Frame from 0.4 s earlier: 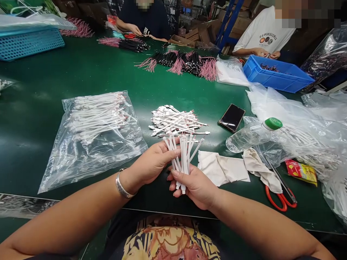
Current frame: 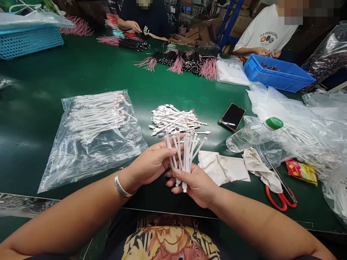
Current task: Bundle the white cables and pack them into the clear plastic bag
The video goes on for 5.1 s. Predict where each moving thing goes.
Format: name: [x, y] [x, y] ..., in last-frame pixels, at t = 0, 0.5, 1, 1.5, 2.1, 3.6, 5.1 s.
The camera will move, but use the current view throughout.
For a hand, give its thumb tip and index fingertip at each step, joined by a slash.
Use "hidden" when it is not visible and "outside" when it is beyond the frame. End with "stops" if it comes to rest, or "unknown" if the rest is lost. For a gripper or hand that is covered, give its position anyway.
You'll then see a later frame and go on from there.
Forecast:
bundle of white cables: [182, 159] [179, 161] [179, 159] [180, 156] [180, 155] [182, 170] [174, 149]
left hand: [178, 150]/[185, 136] [182, 151]/[182, 155] [182, 149]/[181, 157] [182, 148]/[182, 160] [184, 148]/[187, 150] [194, 181]/[201, 181] [179, 137]/[186, 139]
right hand: [173, 169]/[170, 167] [170, 175]/[167, 172] [173, 169]/[170, 165] [177, 163]/[172, 164] [176, 167]/[170, 166] [173, 173]/[162, 165] [188, 167]/[189, 163]

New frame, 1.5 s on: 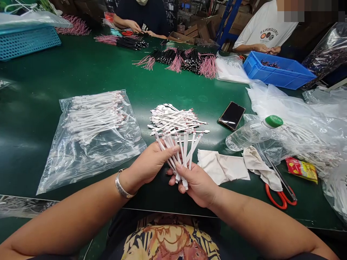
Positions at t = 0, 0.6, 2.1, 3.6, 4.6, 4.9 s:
bundle of white cables: [179, 156] [179, 155] [181, 169] [173, 149] stops
left hand: [181, 148]/[181, 159] [183, 148]/[186, 150] [193, 181]/[200, 181] [178, 136]/[185, 139] [179, 136]/[184, 137] [183, 144]/[186, 139]
right hand: [176, 163]/[171, 164] [174, 167]/[169, 166] [172, 172]/[161, 165] [187, 167]/[188, 162] [191, 161]/[191, 157] [192, 158]/[192, 154]

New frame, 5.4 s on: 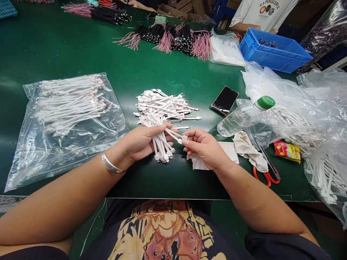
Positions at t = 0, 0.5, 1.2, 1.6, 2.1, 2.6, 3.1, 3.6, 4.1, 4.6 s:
bundle of white cables: [160, 138] [160, 134] [161, 134] [161, 133] [161, 132] [161, 131] [161, 131] [161, 130] [160, 130] [160, 133]
left hand: [166, 128]/[172, 126] [163, 121]/[171, 120] [161, 121]/[169, 118] [162, 121]/[170, 118] [163, 121]/[171, 115] [163, 119]/[171, 113] [161, 119]/[171, 112] [162, 118]/[171, 112] [159, 117]/[168, 111] [163, 120]/[172, 116]
right hand: [183, 140]/[183, 138] [177, 145]/[180, 150] [175, 148]/[177, 153] [180, 139]/[183, 149] [185, 133]/[183, 143] [182, 138]/[181, 146] [176, 146]/[177, 150] [181, 139]/[180, 147] [176, 147]/[179, 154] [181, 140]/[181, 148]

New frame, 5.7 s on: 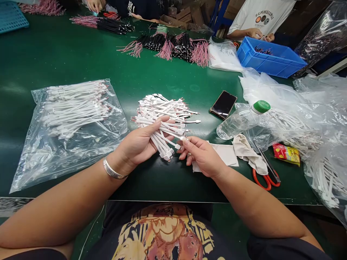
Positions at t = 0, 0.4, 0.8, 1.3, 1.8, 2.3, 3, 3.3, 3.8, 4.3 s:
bundle of white cables: [162, 134] [160, 133] [156, 128] [160, 131] [164, 134] [164, 134] [166, 137] [165, 137] stops
single white cable: hidden [169, 134] [188, 129] [186, 149] [196, 144] stops
left hand: [161, 122]/[169, 117] [159, 120]/[167, 116] [154, 116]/[161, 114] [158, 117]/[164, 114] [161, 122]/[170, 119] [161, 122]/[169, 120] [164, 124]/[174, 121] [164, 123]/[176, 122] [162, 123]/[173, 121] [163, 122]/[171, 121]
right hand: [183, 140]/[180, 147] [183, 139]/[181, 146] [205, 130]/[205, 139] [183, 147]/[180, 144] [178, 147]/[175, 149] [179, 146]/[181, 153] [173, 158]/[172, 157] [175, 155]/[175, 156] [177, 151]/[175, 148] [174, 157]/[170, 156]

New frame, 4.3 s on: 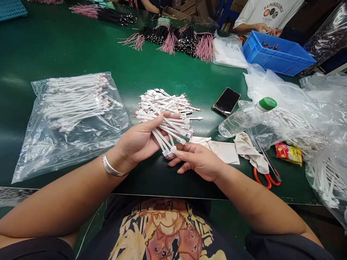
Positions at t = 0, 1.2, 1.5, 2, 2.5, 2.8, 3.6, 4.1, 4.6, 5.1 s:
bundle of white cables: [166, 129] [167, 130] [167, 131] [162, 133] [164, 192] [161, 194] [158, 192] [163, 195] [159, 201] [158, 201]
left hand: [164, 117]/[173, 116] [164, 118]/[173, 115] [165, 118]/[173, 116] [161, 117]/[172, 115] [167, 203]/[179, 199] [163, 201]/[182, 193] [130, 210]/[140, 216] [165, 203]/[162, 222] [156, 199]/[156, 227] [156, 201]/[155, 229]
right hand: [176, 152]/[171, 152] [172, 156]/[170, 159] [173, 154]/[174, 157] [180, 203]/[182, 202] [181, 197]/[161, 219] [178, 206]/[151, 228] [153, 212]/[141, 216] [154, 222]/[146, 222] [157, 217]/[142, 226] [156, 220]/[143, 225]

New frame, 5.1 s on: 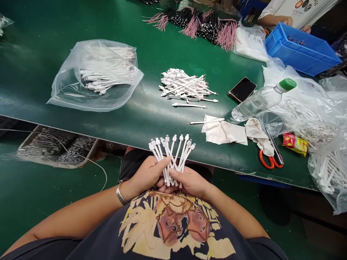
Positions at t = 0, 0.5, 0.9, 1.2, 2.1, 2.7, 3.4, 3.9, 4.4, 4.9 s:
left hand: [172, 157]/[169, 178] [173, 156]/[173, 172] [180, 162]/[175, 174] [183, 165]/[180, 171] [175, 158]/[177, 169] [174, 166]/[183, 170] [171, 158]/[186, 164] [170, 161]/[188, 164] [172, 167]/[188, 165] [174, 166]/[188, 165]
right hand: [171, 171]/[158, 176] [168, 173]/[157, 178] [174, 169]/[160, 182] [173, 170]/[161, 183] [177, 173]/[159, 175] [179, 178]/[158, 180] [193, 186]/[177, 188] [187, 144]/[189, 138] [191, 141]/[193, 142] [196, 140]/[198, 141]

